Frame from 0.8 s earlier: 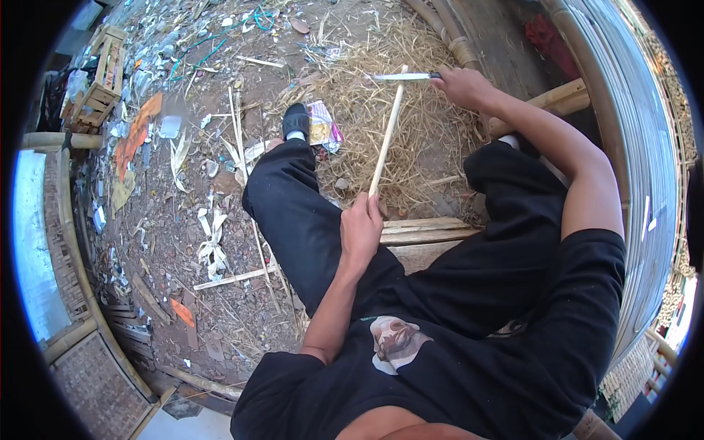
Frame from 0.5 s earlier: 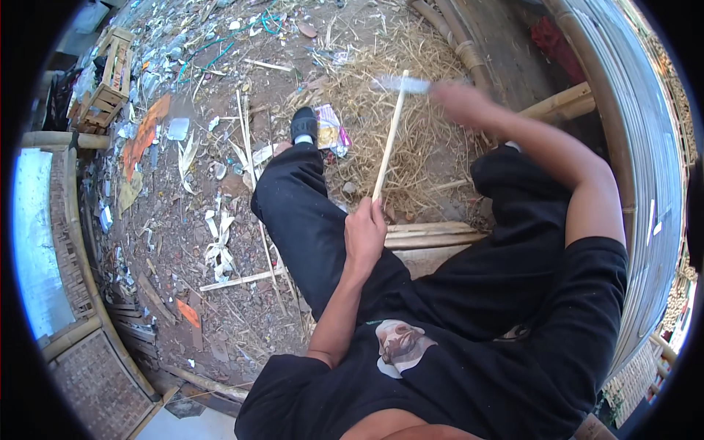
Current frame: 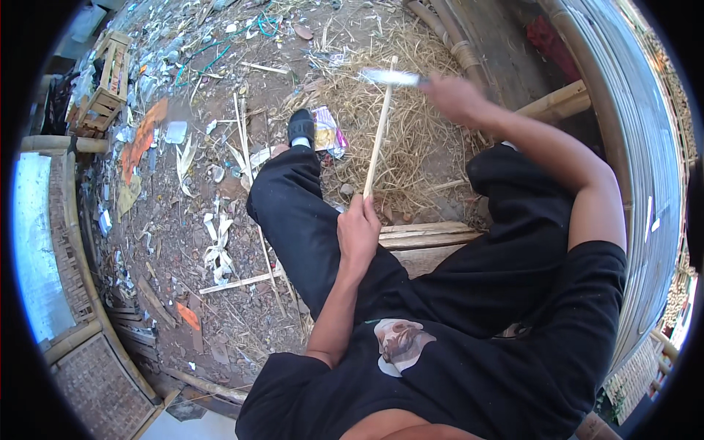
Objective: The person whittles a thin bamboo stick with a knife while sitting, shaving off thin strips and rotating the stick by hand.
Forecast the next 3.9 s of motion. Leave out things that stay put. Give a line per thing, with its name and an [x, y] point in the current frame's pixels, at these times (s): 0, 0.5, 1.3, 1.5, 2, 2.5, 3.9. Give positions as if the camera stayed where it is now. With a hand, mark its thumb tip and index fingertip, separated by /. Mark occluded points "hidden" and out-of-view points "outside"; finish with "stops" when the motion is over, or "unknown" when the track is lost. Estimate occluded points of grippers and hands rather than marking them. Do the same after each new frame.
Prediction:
thin pale bamboo stick: [376, 148] [392, 150] [383, 149] [382, 149] [380, 150] [376, 150] [386, 142]
knife with black handle: [406, 79] [416, 89] [413, 66] [398, 92] [414, 64] [391, 125] [433, 40]
right hand: [425, 87]/[440, 89] [437, 88]/[449, 86] [424, 77]/[435, 80] [421, 91]/[435, 88] [428, 73]/[443, 74] [417, 108]/[429, 104] [411, 45]/[422, 57]

